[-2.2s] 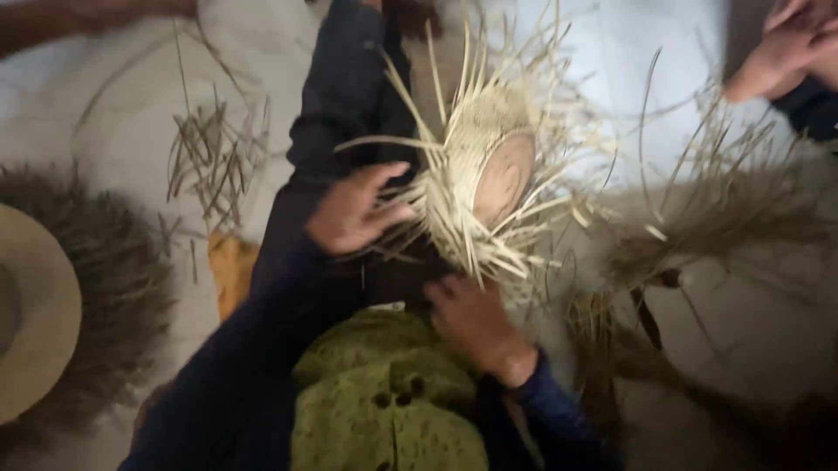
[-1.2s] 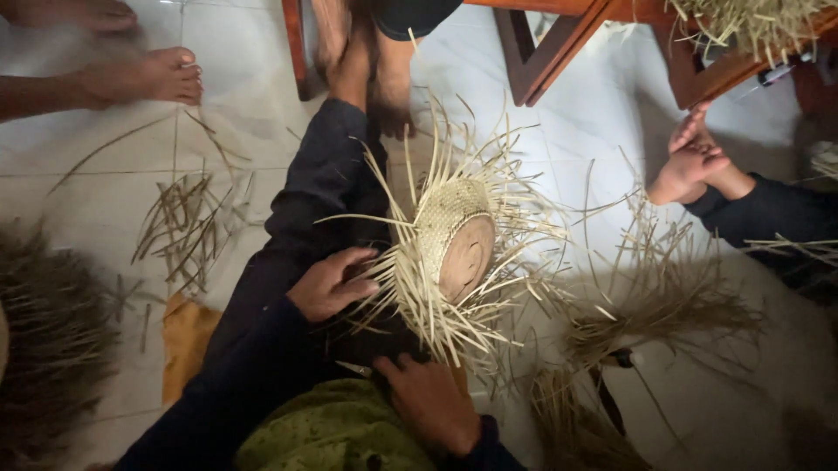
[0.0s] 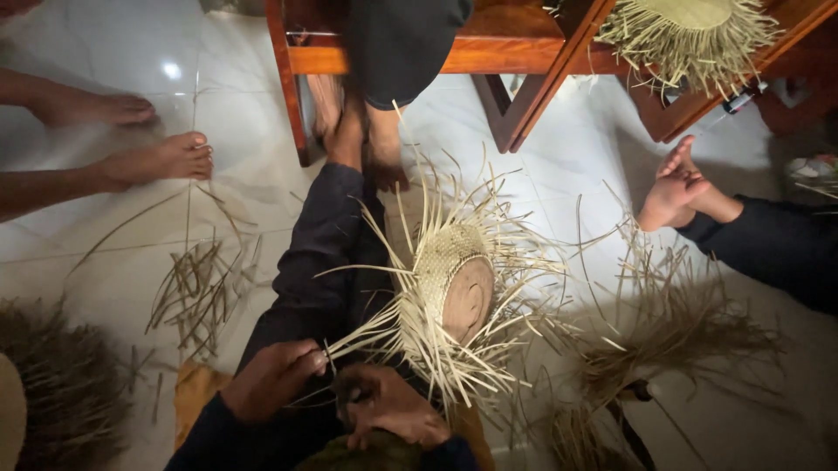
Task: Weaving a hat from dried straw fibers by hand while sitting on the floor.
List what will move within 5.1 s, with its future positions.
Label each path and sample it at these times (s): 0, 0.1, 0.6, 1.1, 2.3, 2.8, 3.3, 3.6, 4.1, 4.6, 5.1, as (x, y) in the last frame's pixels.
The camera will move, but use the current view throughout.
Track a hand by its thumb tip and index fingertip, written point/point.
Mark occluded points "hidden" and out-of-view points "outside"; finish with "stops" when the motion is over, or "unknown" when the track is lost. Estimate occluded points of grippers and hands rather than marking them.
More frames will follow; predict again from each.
small teal-handled scissors: (340, 389) (338, 388) (355, 380) (364, 380) (402, 405) (369, 403) (375, 405) (367, 402) (383, 407) (388, 400) (382, 391)
left hand: (315, 362)/(317, 378) (315, 362)/(315, 378) (332, 356)/(330, 376) (348, 362)/(339, 384) (355, 373)/(342, 391) (347, 379)/(342, 407) (345, 376)/(342, 399) (346, 378)/(342, 405) (265, 357)/(264, 344) (428, 294)/(416, 301) (428, 283)/(414, 295)
right hand: (351, 429)/(333, 393) (357, 431)/(333, 395) (366, 409)/(357, 395) (372, 409)/(359, 386) (420, 437)/(404, 410) (382, 426)/(366, 412) (384, 431)/(366, 411) (379, 428)/(364, 411) (403, 428)/(389, 406) (409, 419)/(400, 399) (419, 344)/(416, 310)

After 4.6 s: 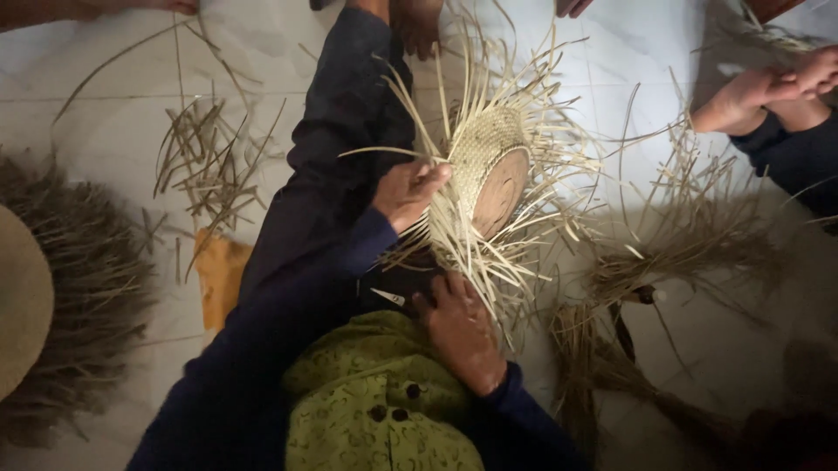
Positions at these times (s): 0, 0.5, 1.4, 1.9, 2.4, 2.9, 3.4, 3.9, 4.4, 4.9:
short straw strand: hidden hidden hidden hidden (245, 72) (329, 131) (343, 164) (358, 188) (342, 172) hidden
left hand: (453, 182)/(436, 188) (455, 169)/(436, 182) (237, 151)/(234, 153) (234, 141)/(227, 143) (253, 121)/(248, 120) (285, 156)/(282, 152) (334, 170)/(327, 137) (345, 202)/(347, 193) (260, 168)/(258, 162) (138, 144)/(128, 128)
right hand: (421, 315)/(413, 294) (440, 241)/(442, 204) (440, 242)/(439, 198) (442, 241)/(441, 199) (448, 241)/(417, 193) (421, 105)/(411, 95) (379, 158)/(357, 152) (394, 181)/(382, 168) (448, 185)/(438, 166) (502, 235)/(480, 230)

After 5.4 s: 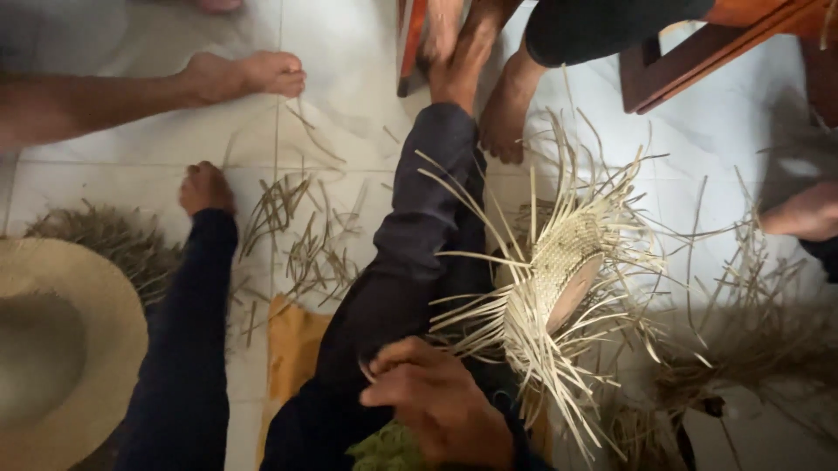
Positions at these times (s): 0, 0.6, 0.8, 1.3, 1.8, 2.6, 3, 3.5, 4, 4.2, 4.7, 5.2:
pile of straw offcuts: (301, 229) (301, 229) (301, 229) (301, 229) (301, 229) (301, 229) (290, 218) (287, 188) (313, 206) (299, 208) (283, 213) (271, 211)
long curved straw strand: (230, 144) (286, 185) (339, 223) (461, 321) (508, 370) (361, 171) hidden hidden hidden hidden hidden hidden
left hand: (226, 176)/(218, 167) (290, 179)/(289, 179) (345, 186)/(343, 193) (411, 262)/(412, 258) (449, 303)/(444, 307) (248, 217)/(247, 214) (341, 255)/(358, 231) (280, 209)/(272, 204) (325, 157)/(328, 117) (315, 165)/(311, 141) (402, 186)/(411, 149) (354, 187)/(355, 174)
right hand: (386, 398)/(368, 399) (347, 340)/(319, 347) (346, 348)/(322, 343) (436, 286)/(435, 244) (458, 282)/(446, 279) (650, 259)/(657, 256) (468, 319)/(468, 328) (433, 356)/(424, 345) (403, 424)/(396, 411) (410, 408)/(403, 392) (402, 414)/(397, 401) (405, 413)/(400, 399)

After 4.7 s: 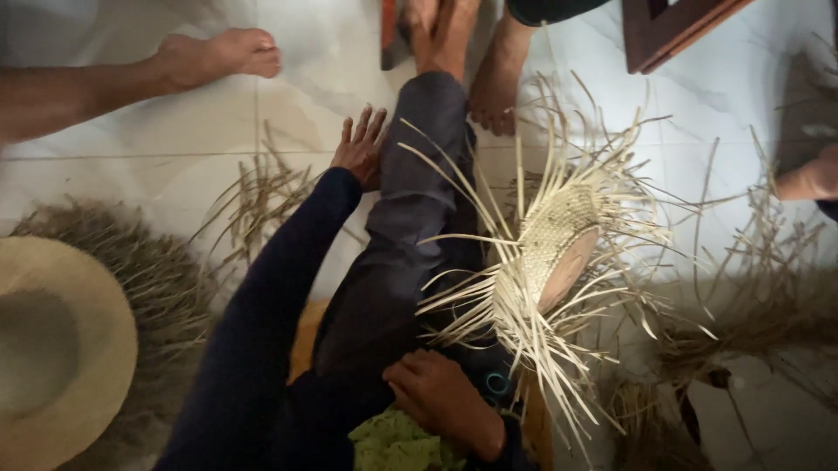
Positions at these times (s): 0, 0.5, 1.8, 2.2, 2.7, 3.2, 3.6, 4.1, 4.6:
pile of straw offcuts: (266, 203) (252, 201) (244, 198) stops
long pale straw strip: hidden hidden (628, 333) (636, 322) (645, 352) (455, 321) (491, 256) (498, 258) (501, 250)
left hand: (384, 164)/(389, 124) (334, 170)/(334, 156) (416, 236)/(394, 193) (411, 238)/(390, 195) (428, 278)/(429, 260) (390, 307)/(406, 312) (442, 265)/(443, 250) (463, 264)/(461, 248) (478, 256)/(465, 247)
right hand: (395, 389)/(389, 377) (398, 388)/(392, 375) (616, 328)/(608, 328) (635, 334)/(623, 335) (610, 354)/(605, 361) (592, 386)/(578, 370) (729, 298)/(731, 272) (525, 256)/(526, 254) (516, 246)/(516, 245)

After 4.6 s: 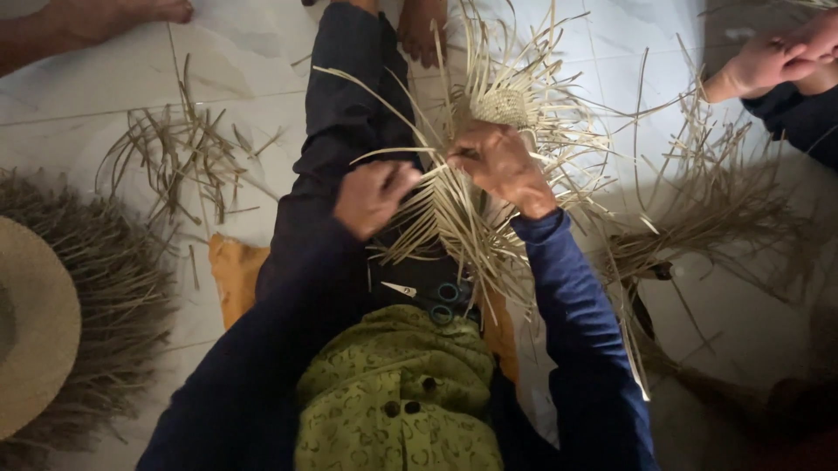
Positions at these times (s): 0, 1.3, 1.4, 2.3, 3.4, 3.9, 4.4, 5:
left hand: (415, 175)/(405, 174) (446, 176)/(432, 178) (443, 175)/(425, 176) (429, 173)/(427, 181) (428, 168)/(430, 170) (437, 168)/(432, 170) (432, 167)/(431, 174) (442, 168)/(426, 181)
right hand: (452, 164)/(452, 163) (461, 154)/(451, 155) (475, 168)/(459, 164) (516, 194)/(432, 163) (441, 172)/(441, 171) (442, 157)/(442, 158) (443, 163)/(436, 160) (451, 177)/(449, 175)

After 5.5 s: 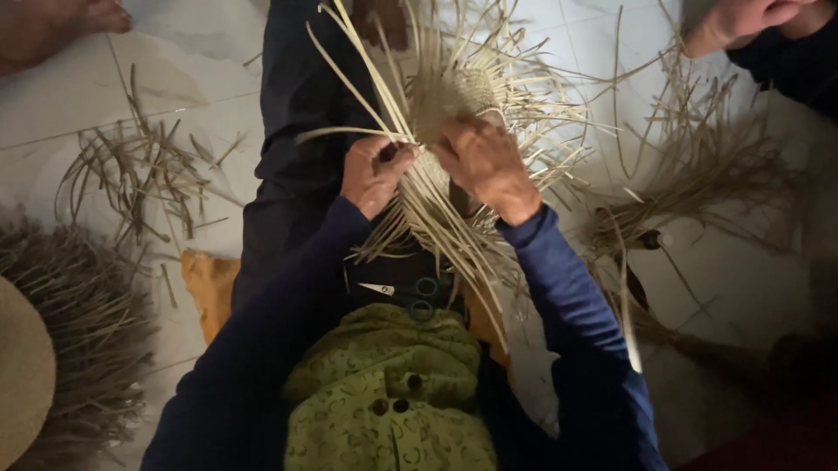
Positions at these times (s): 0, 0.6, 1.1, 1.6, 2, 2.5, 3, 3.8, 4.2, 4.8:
small teal-handled scissors: (399, 292) (399, 292) (399, 292) (399, 292) (399, 292) (399, 292) (399, 292) (401, 289) (437, 301) (428, 258)
thin straw sliver: hidden hidden hidden hidden hidden hidden (414, 266) (427, 276) (416, 268) (447, 181)
left hand: (419, 151)/(409, 160) (399, 142)/(406, 145) (407, 147)/(395, 153) (475, 236)/(476, 223) (479, 226)/(473, 222) (469, 202)/(453, 216) (455, 181)/(458, 195) (443, 170)/(449, 179) (433, 154)/(437, 166) (417, 191)/(424, 191)
right hand: (430, 149)/(442, 142) (438, 199)/(452, 172) (523, 273)/(506, 263) (490, 234)/(482, 240) (477, 229)/(483, 233) (471, 216)/(479, 226) (503, 241)/(498, 218) (429, 303)/(412, 275) (457, 327)/(434, 285) (449, 265)/(430, 248)

